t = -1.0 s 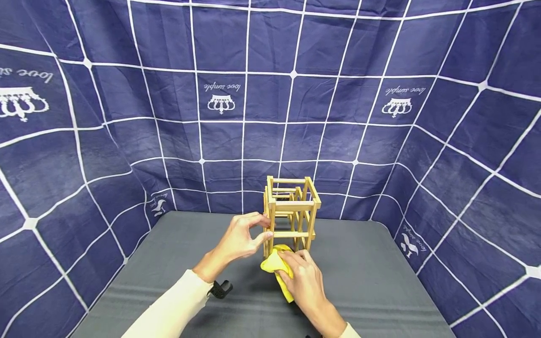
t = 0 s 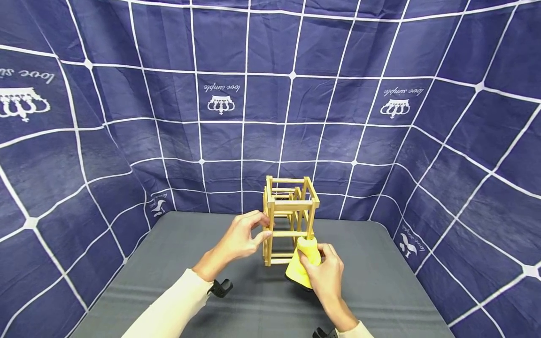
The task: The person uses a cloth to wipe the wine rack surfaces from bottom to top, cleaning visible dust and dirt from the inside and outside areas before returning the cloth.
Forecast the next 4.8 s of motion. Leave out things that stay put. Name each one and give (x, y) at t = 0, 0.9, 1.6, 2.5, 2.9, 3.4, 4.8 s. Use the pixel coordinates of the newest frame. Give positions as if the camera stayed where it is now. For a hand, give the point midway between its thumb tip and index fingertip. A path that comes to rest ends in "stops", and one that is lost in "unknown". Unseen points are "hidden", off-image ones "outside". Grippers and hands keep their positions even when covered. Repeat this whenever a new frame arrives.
yellow cloth: (303, 261) (301, 243) (282, 236) (271, 234) (268, 244) (280, 238) (306, 231)
left hand: (268, 233) (269, 224) (270, 226) (266, 199) (267, 200) (269, 200) (270, 204)
right hand: (305, 255) (302, 243) (284, 239) (273, 222) (271, 234) (284, 228) (314, 222)

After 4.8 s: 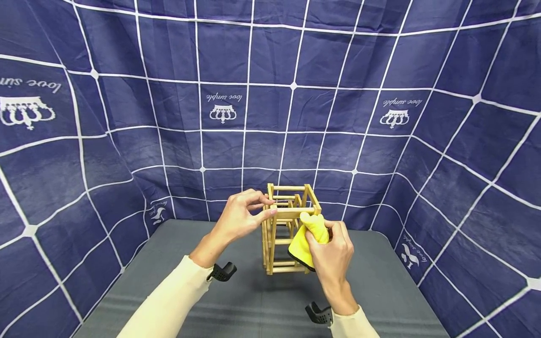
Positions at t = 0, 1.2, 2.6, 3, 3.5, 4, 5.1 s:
wooden wine rack: (290, 226) (287, 230) (286, 228) (283, 229) (285, 227) (281, 232) (273, 230)
yellow cloth: (307, 239) (289, 212) (336, 225) (343, 239) (338, 254) (339, 260) (320, 270)
left hand: (271, 212) (270, 212) (269, 211) (267, 206) (300, 215) (270, 216) (257, 226)
right hand: (315, 230) (289, 210) (339, 218) (347, 232) (344, 247) (344, 254) (316, 264)

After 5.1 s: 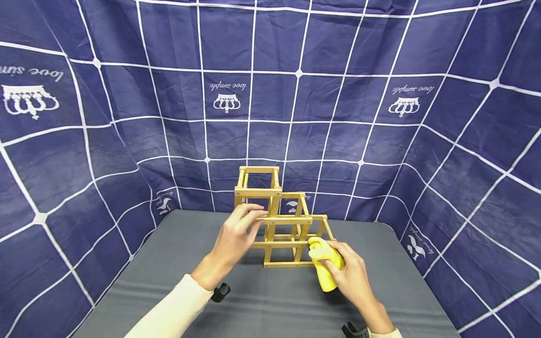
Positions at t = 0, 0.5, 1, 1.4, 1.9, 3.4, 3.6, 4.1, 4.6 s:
yellow cloth: (325, 262) (286, 273) (272, 274) (294, 276) (329, 275) (271, 267) (271, 269) (273, 266) (306, 267)
right hand: (321, 256) (280, 271) (265, 272) (290, 272) (324, 270) (269, 257) (268, 259) (272, 256) (306, 261)

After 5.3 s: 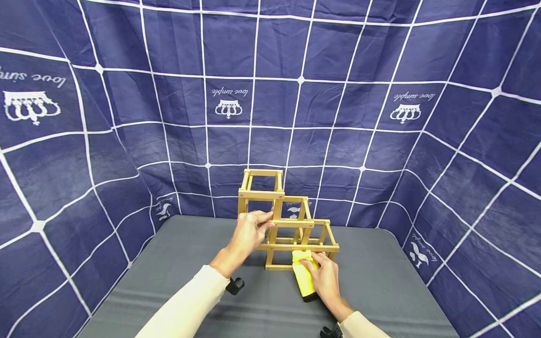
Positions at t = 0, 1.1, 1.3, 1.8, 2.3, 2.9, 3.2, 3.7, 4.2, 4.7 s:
yellow cloth: (303, 273) (311, 276) (326, 278) (347, 261) (333, 271) (342, 263) (343, 250) (312, 248) (324, 247) (325, 248)
left hand: (272, 221) (272, 220) (272, 220) (272, 220) (272, 220) (271, 219) (272, 219) (272, 219) (271, 219) (250, 193)
right hand: (301, 262) (307, 263) (325, 265) (348, 256) (327, 265) (341, 255) (346, 250) (314, 250) (326, 250) (325, 248)

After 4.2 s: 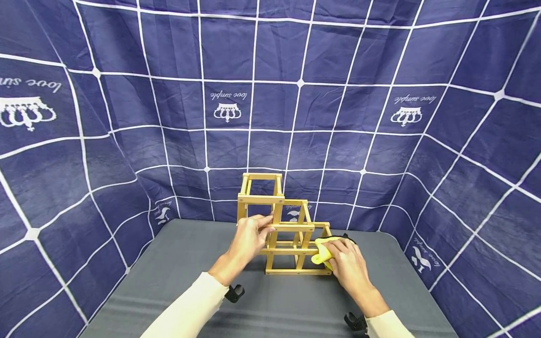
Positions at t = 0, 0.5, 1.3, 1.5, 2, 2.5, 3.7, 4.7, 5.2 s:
yellow cloth: (325, 252) (325, 253) (277, 256) (284, 254) (273, 258) (247, 264) (243, 260) (274, 262) (284, 254)
left hand: (271, 224) (249, 197) (248, 202) (247, 202) (251, 204) (254, 207) stops
right hand: (327, 254) (326, 253) (277, 256) (285, 256) (269, 261) (243, 265) (242, 252) (279, 256) (286, 246)

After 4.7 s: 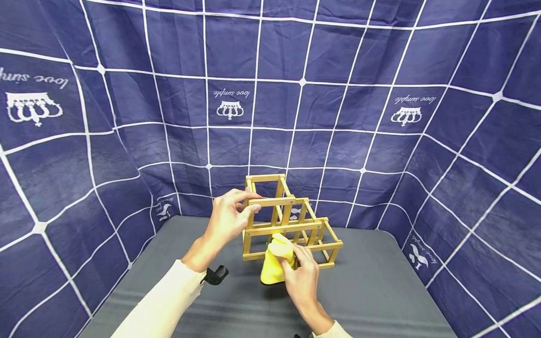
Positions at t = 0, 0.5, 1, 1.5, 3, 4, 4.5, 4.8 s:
yellow cloth: (276, 258) (285, 251) (278, 251) (281, 255) (319, 244) (333, 229) (293, 233) (302, 232)
right hand: (280, 252) (287, 243) (278, 245) (278, 247) (315, 234) (334, 224) (292, 233) (298, 231)

